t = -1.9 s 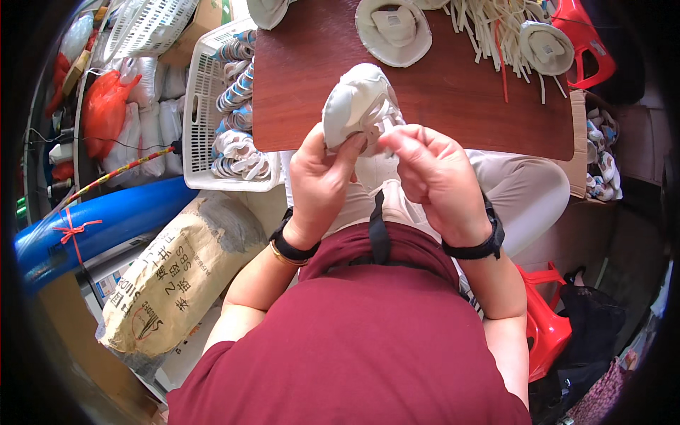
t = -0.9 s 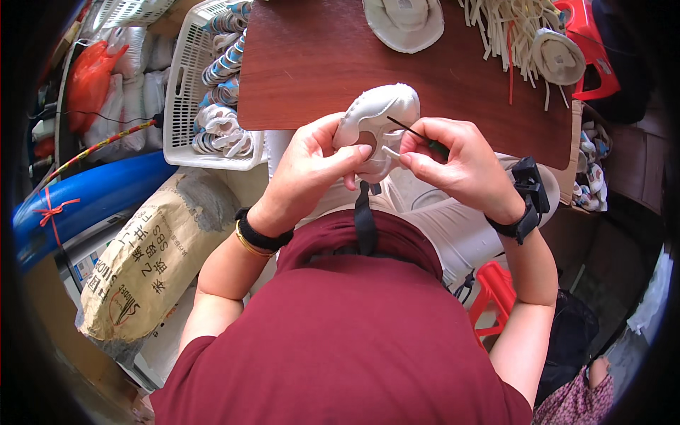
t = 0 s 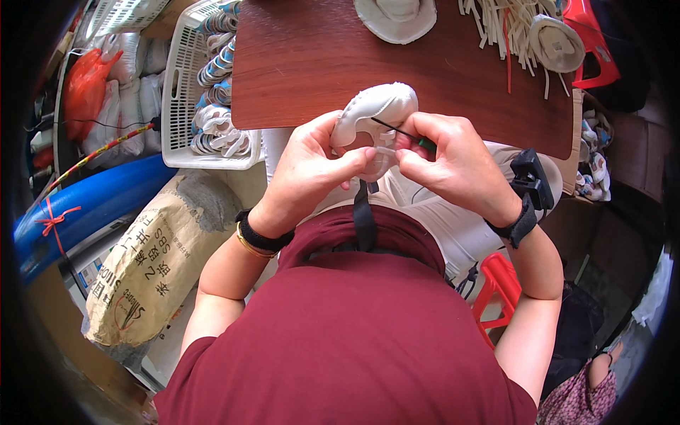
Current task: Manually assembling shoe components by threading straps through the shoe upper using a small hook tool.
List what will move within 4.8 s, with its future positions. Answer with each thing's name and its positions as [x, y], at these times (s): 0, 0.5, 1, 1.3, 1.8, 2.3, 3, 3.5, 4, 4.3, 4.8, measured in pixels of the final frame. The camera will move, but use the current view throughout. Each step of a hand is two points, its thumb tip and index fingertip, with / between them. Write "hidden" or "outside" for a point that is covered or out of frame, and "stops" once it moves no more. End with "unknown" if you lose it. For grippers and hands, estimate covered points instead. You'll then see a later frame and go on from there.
white shoe upper with blue heel and laces: [374, 123] [368, 117] [364, 112] [366, 106] [352, 95] [348, 95] [326, 87] [371, 123] [356, 116] [352, 113] [374, 119]
small green-handled hook tool: [410, 136] [405, 161] [399, 157] [381, 138] [366, 128] [353, 120] [396, 136] [393, 138] [391, 140] [392, 151] [446, 151]
left hand: [376, 152]/[374, 122] [368, 145]/[366, 118] [363, 150]/[364, 116] [360, 138]/[361, 123] [340, 124]/[346, 108] [336, 123]/[341, 105] [316, 104]/[320, 89] [363, 150]/[370, 128] [341, 138]/[348, 119] [332, 135]/[344, 121] [343, 156]/[356, 148]
right hand: [406, 157]/[410, 149] [407, 166]/[401, 153] [405, 166]/[396, 146] [397, 164]/[397, 150] [365, 133]/[368, 123] [359, 122]/[361, 117] [399, 144]/[391, 124] [389, 149]/[375, 136] [388, 146]/[391, 133] [378, 146]/[371, 126] [448, 161]/[445, 149]

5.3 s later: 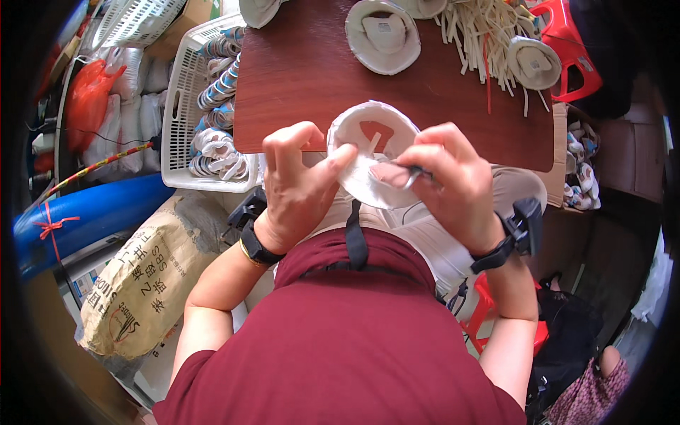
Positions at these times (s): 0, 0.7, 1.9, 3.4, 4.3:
white shoe upper with blue heel and laces: [373, 154] [372, 146] [370, 138] [369, 146] [370, 136]
small green-handled hook tool: [409, 168] [421, 160] [380, 155] hidden [377, 156]
left hand: [335, 169]/[352, 151] [365, 150]/[369, 126] [357, 145]/[346, 118] [361, 151]/[360, 140] [357, 144]/[366, 135]
right hand: [412, 169]/[406, 155] [401, 152]/[393, 131] [389, 168]/[389, 162] [386, 165]/[380, 146] [383, 164]/[376, 146]

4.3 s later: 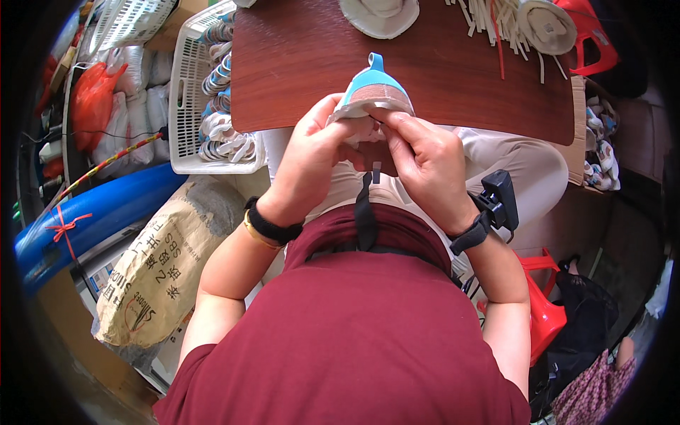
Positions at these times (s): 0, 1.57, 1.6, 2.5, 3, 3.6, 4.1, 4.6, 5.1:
white shoe upper with blue heel and laces: [372, 104] [377, 96] [378, 96] [377, 99] [365, 100] [361, 99] [360, 98] [357, 99] [357, 118]
small green-handled hook tool: [380, 125] [416, 116] [418, 118] [411, 123] [385, 117] [385, 102] [384, 95] [369, 108] [428, 144]
left hand: [357, 113]/[368, 104] [379, 128]/[374, 98] [379, 128]/[375, 98] [377, 118]/[374, 96] [363, 115]/[360, 103] [360, 108]/[357, 98] [362, 101]/[356, 102] [358, 98]/[359, 88] [339, 117]/[358, 112]
right hand: [387, 133]/[379, 114] [391, 119]/[391, 101] [391, 120]/[391, 102] [387, 117]/[391, 112] [386, 127]/[386, 109] [380, 117]/[389, 104] [377, 107]/[388, 95] [375, 121]/[382, 110] [419, 148]/[401, 129]

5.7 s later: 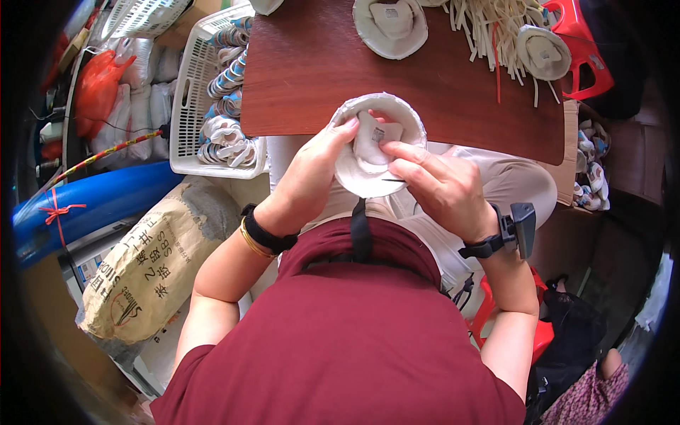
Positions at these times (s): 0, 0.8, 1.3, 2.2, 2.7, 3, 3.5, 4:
white shoe upper with blue heel and laces: [377, 143] [381, 171] [377, 165] [357, 153] [340, 104] [347, 107] [347, 118] [340, 127]
small green-handled hook tool: [404, 181] hidden hidden [398, 123] [397, 132] [393, 125] [401, 131] [401, 154]
left hand: [351, 121]/[378, 116] [352, 164]/[365, 143] [361, 157]/[375, 131] [346, 120]/[369, 128] [327, 114]/[344, 104] [338, 133]/[346, 113] [338, 149]/[345, 120] [331, 121]/[344, 111]
right hand: [408, 177]/[398, 165] [413, 182]/[392, 153] [407, 168]/[390, 145] [376, 134]/[366, 125] [376, 132]/[369, 120] [381, 132]/[366, 127] [385, 134]/[379, 140] [377, 152]/[367, 155]

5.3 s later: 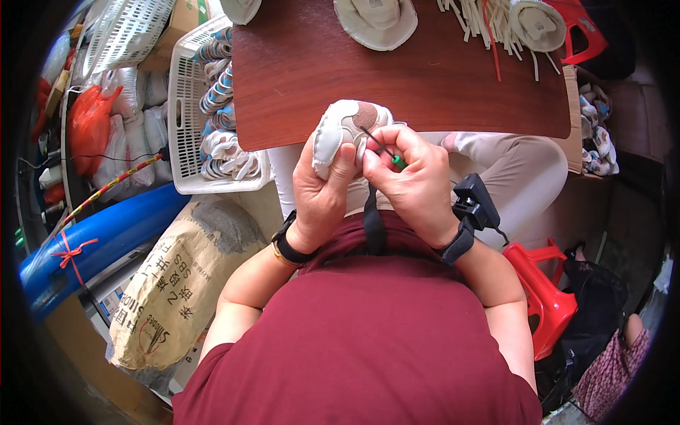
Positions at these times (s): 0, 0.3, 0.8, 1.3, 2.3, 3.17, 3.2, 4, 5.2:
white shoe upper with blue heel and laces: [351, 133] [348, 131] [348, 131] [375, 159] [370, 173] [375, 167] [375, 166] [376, 176] [371, 162]
small green-handled hook tool: [387, 152] [378, 158] [376, 164] [419, 132] [400, 153] [414, 149] [414, 149] [405, 146] [410, 158]
left hand: [348, 147]/[345, 123] [349, 139]/[347, 119] [345, 130]/[346, 118] [369, 148]/[369, 117] [376, 170]/[381, 147] [385, 176]/[384, 142] [385, 174]/[384, 141] [374, 155]/[384, 149] [365, 139]/[382, 135]
right hand: [364, 157]/[370, 148] [364, 156]/[372, 148] [359, 163]/[370, 152] [391, 135]/[384, 122] [396, 157]/[401, 151] [397, 151]/[396, 144] [397, 151]/[397, 144] [395, 153]/[400, 143] [398, 162]/[393, 141]

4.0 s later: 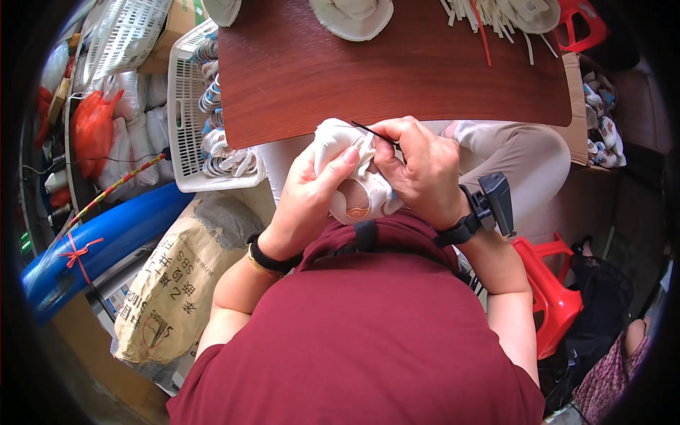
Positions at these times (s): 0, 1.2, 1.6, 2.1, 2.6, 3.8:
white shoe upper with blue heel and laces: [355, 170] [349, 156] [348, 144] [349, 146] [346, 174] [352, 170]
small green-handled hook tool: [385, 138] [390, 150] [389, 148] [388, 154] [376, 177] [400, 140]
left hand: [351, 149]/[365, 142] [340, 133]/[361, 128] [350, 141]/[359, 127] [366, 177]/[354, 134] [361, 206]/[363, 180] [337, 201]/[349, 147]
right hand: [375, 146]/[379, 134] [377, 155]/[371, 133] [372, 162]/[370, 149] [373, 166]/[373, 154] [377, 190]/[381, 179] [379, 155]/[373, 143]

